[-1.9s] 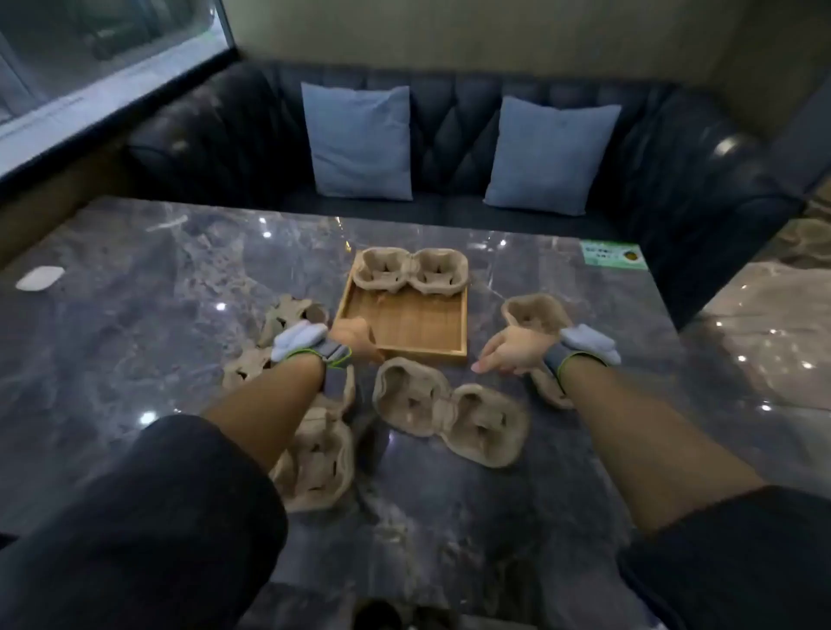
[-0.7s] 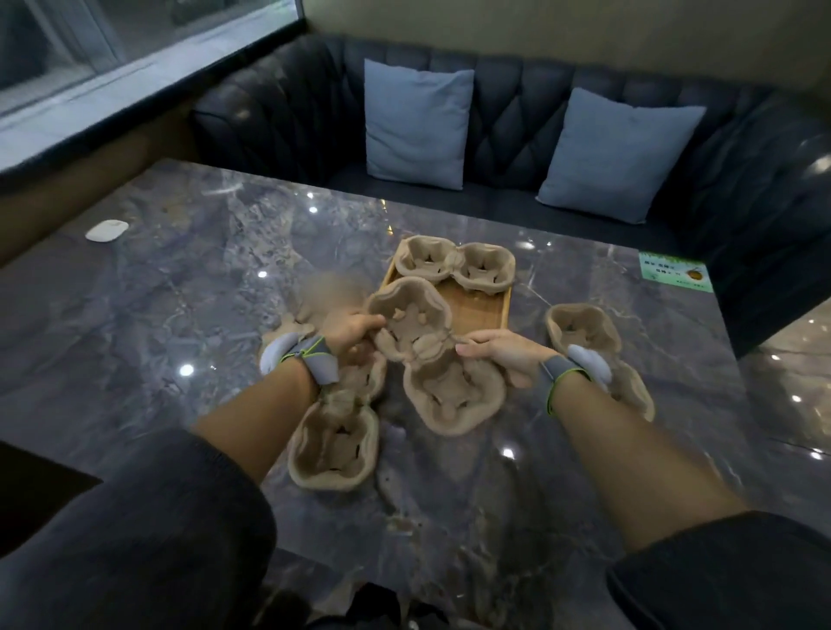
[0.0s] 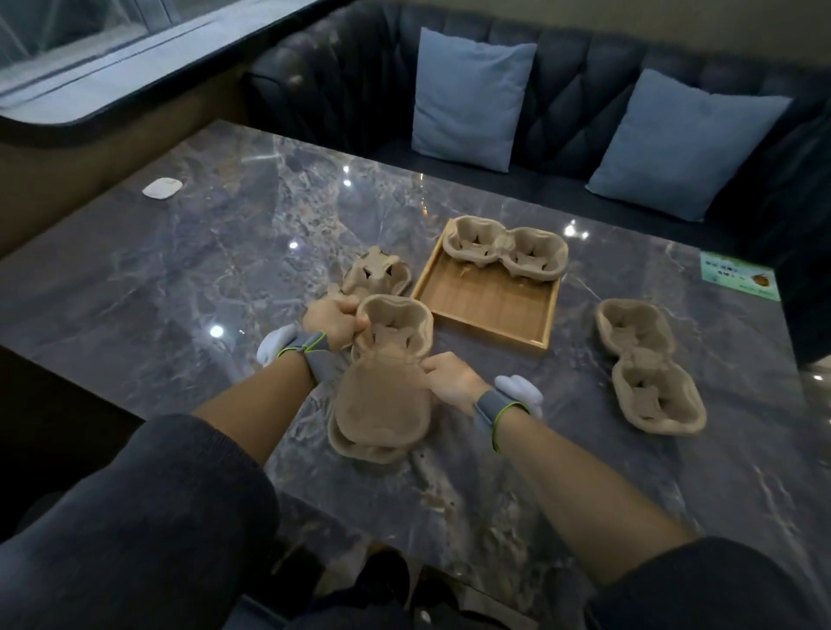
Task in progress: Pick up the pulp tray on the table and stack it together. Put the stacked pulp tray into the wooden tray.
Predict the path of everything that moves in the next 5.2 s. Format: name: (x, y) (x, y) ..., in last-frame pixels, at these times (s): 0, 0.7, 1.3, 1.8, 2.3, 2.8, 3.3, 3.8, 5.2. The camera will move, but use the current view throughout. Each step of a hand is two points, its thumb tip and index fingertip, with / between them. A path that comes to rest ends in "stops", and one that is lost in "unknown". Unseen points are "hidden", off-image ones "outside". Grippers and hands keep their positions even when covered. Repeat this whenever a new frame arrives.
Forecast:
brown pulp cup tray: (647, 362) (647, 362) (647, 362) (647, 362) (642, 363) (619, 358) (539, 327) (400, 341) (388, 403)
left hand: (366, 320)/(369, 322) (362, 333)/(359, 338) (457, 293)/(455, 283) (574, 362)/(579, 359) (621, 400)/(620, 401) (597, 394)/(595, 386) (503, 356)/(515, 355) (368, 349)/(368, 352) (326, 324)/(297, 306)
right hand: (400, 375)/(406, 379) (405, 388)/(410, 388) (529, 340)/(532, 347) (687, 331)/(681, 347) (663, 330)/(662, 351) (651, 335)/(656, 345) (567, 298)/(573, 307) (435, 322)/(437, 320) (405, 277)/(417, 276)

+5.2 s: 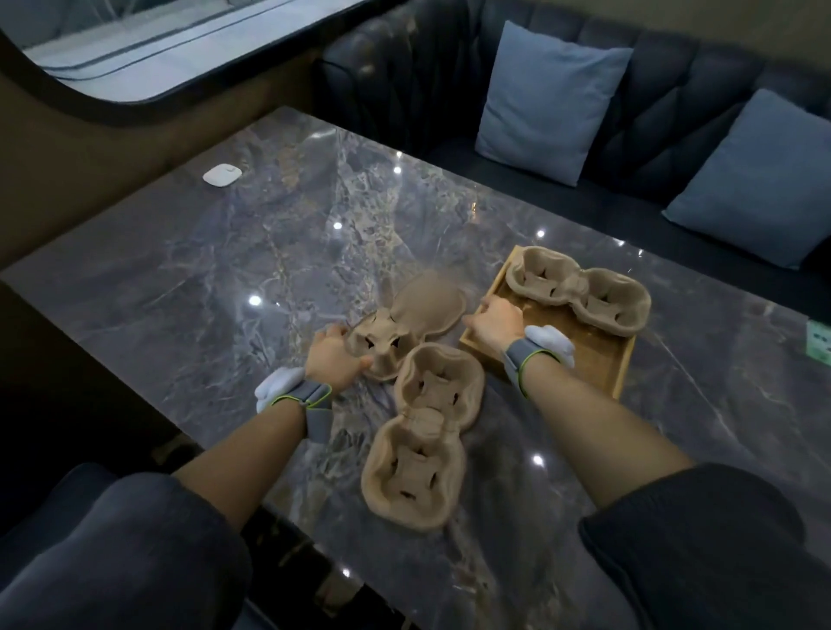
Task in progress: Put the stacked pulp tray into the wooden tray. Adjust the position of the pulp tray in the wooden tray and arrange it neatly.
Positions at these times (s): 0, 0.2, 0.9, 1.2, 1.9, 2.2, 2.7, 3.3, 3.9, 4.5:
brown pulp cup tray: (406, 325) (406, 321) (403, 316) (395, 287) (428, 320) (424, 354) (425, 412) (425, 418) (434, 404) (505, 315)
brown pulp cup tray: hidden hidden hidden hidden hidden hidden hidden (427, 435) (436, 420) (508, 342)
left hand: (372, 355)/(344, 329) (389, 354)/(348, 317) (389, 340)/(353, 319) (372, 299)/(367, 306) (365, 302)/(400, 343) (393, 376)/(398, 378) (397, 437)/(368, 440) (398, 464)/(385, 478) (387, 460)/(385, 467) (446, 313)/(437, 311)
right hand: (464, 315)/(475, 313) (458, 305)/(462, 284) (440, 283)/(446, 271) (467, 250)/(465, 256) (463, 284)/(463, 289) (469, 321)/(471, 322) (483, 357)/(483, 363) (447, 369)/(459, 342) (462, 360)/(476, 348) (571, 327)/(580, 332)

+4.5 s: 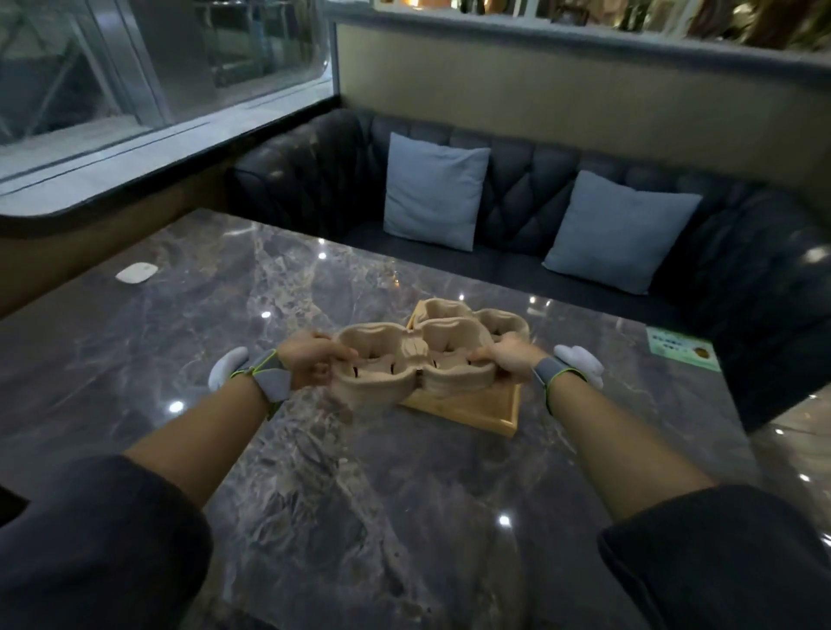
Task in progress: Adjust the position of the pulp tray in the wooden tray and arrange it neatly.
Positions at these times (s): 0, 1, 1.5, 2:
brown pulp cup tray: (414, 355) (477, 302) (473, 315) (467, 317)
brown pulp cup tray: (414, 373) (474, 316) (471, 324) (465, 325)
left hand: (358, 356)/(348, 354) (433, 302)/(433, 294) (430, 310)/(425, 312) (422, 309)/(415, 316)
right hand: (462, 352)/(473, 357) (527, 318)/(529, 330) (519, 325)/(522, 337) (514, 328)/(519, 345)

